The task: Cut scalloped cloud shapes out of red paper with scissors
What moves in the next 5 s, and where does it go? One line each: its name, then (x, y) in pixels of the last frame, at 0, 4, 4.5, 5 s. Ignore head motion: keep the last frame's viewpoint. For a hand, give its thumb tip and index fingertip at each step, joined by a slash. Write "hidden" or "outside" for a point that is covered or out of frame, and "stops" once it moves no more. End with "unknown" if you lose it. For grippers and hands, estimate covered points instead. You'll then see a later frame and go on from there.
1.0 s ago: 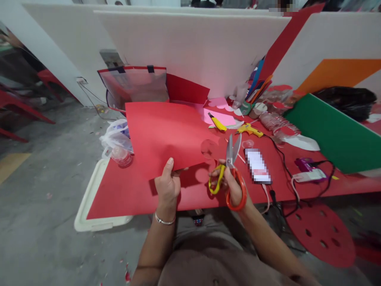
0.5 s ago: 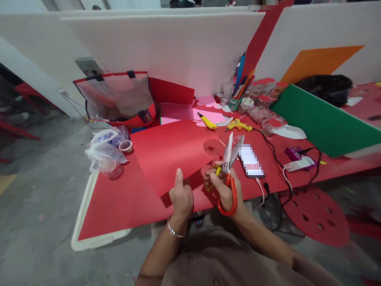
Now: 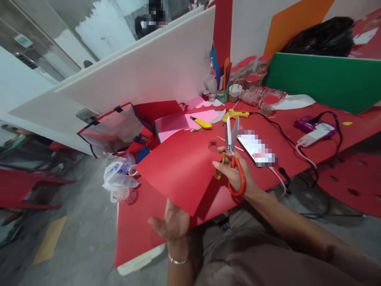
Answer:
large red paper sheet with scalloped cutouts: (182, 165) (139, 188) stops
scissors with orange and yellow handles: (230, 154) hidden hidden (190, 181)
left hand: (156, 211)/(175, 186) (168, 202)/(164, 198) stops

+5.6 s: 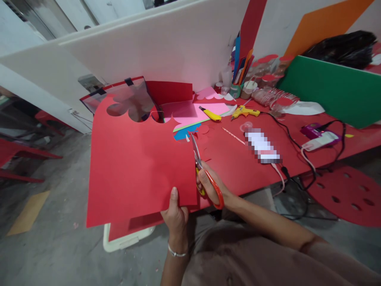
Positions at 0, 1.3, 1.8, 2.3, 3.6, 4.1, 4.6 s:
large red paper sheet with scalloped cutouts: (141, 167) (140, 162) (140, 161) (138, 160) (141, 158) stops
scissors with orange and yellow handles: (199, 167) hidden (200, 169) (199, 170) (199, 173) stops
left hand: (172, 184)/(164, 180) (169, 186)/(156, 180) (167, 187)/(156, 181) (164, 187)/(152, 182) (163, 188)/(150, 180) (161, 190)/(148, 182) (161, 191)/(149, 184)

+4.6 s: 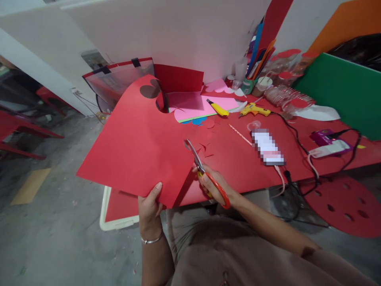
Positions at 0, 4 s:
large red paper sheet with scalloped cutouts: (142, 145) (157, 139)
left hand: (160, 181)/(149, 172) (167, 176)/(152, 162)

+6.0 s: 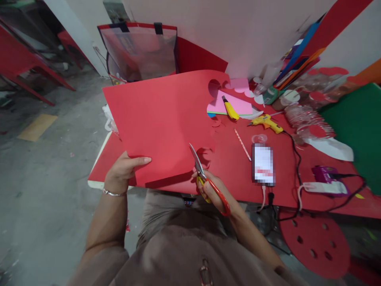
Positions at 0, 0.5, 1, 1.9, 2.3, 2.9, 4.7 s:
large red paper sheet with scalloped cutouts: (164, 123) (165, 124) (167, 126) (174, 128) (175, 130) (176, 131) hidden
left hand: (153, 158)/(149, 141) (152, 159)/(150, 143) (153, 159)/(151, 149) stops

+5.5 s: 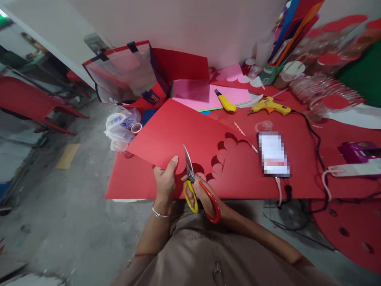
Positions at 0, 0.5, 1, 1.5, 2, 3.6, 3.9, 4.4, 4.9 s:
large red paper sheet with scalloped cutouts: (185, 137) (185, 138) (186, 138) (188, 137) (188, 137) (189, 137) (189, 146) (183, 149) (176, 151)
scissors with orange and yellow handles: (192, 176) (193, 176) (194, 176) (195, 177) (195, 177) (199, 178) (194, 179) (193, 182) (192, 186)
left hand: (178, 156)/(172, 167) (178, 155)/(172, 167) (178, 155)/(172, 169) (179, 156)/(175, 166) (180, 156)/(175, 157) (180, 157)/(178, 161) (181, 161)/(178, 166) (181, 167)/(181, 169) (178, 171)/(179, 174)
right hand: (193, 181)/(184, 184) (194, 179)/(184, 184) (196, 179)/(185, 184) (197, 182)/(186, 186) (199, 183)/(187, 185) (201, 180)/(191, 190) (194, 178)/(193, 203) unknown

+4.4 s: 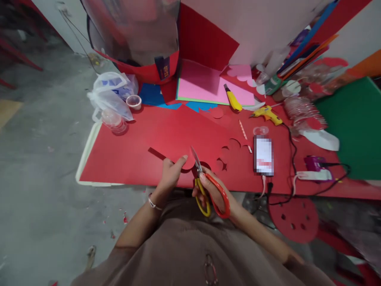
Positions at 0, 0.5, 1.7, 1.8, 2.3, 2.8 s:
large red paper sheet with scalloped cutouts: (192, 137) (185, 137) (186, 141) (185, 140) (191, 134) (191, 132)
scissors with orange and yellow handles: (202, 172) (197, 175) (188, 176) (186, 175) (192, 175) (192, 175)
left hand: (187, 155)/(185, 157) (185, 158)/(183, 162) (172, 156)/(169, 156) (172, 156)/(169, 154) (178, 156)/(174, 152) (179, 154)/(173, 151)

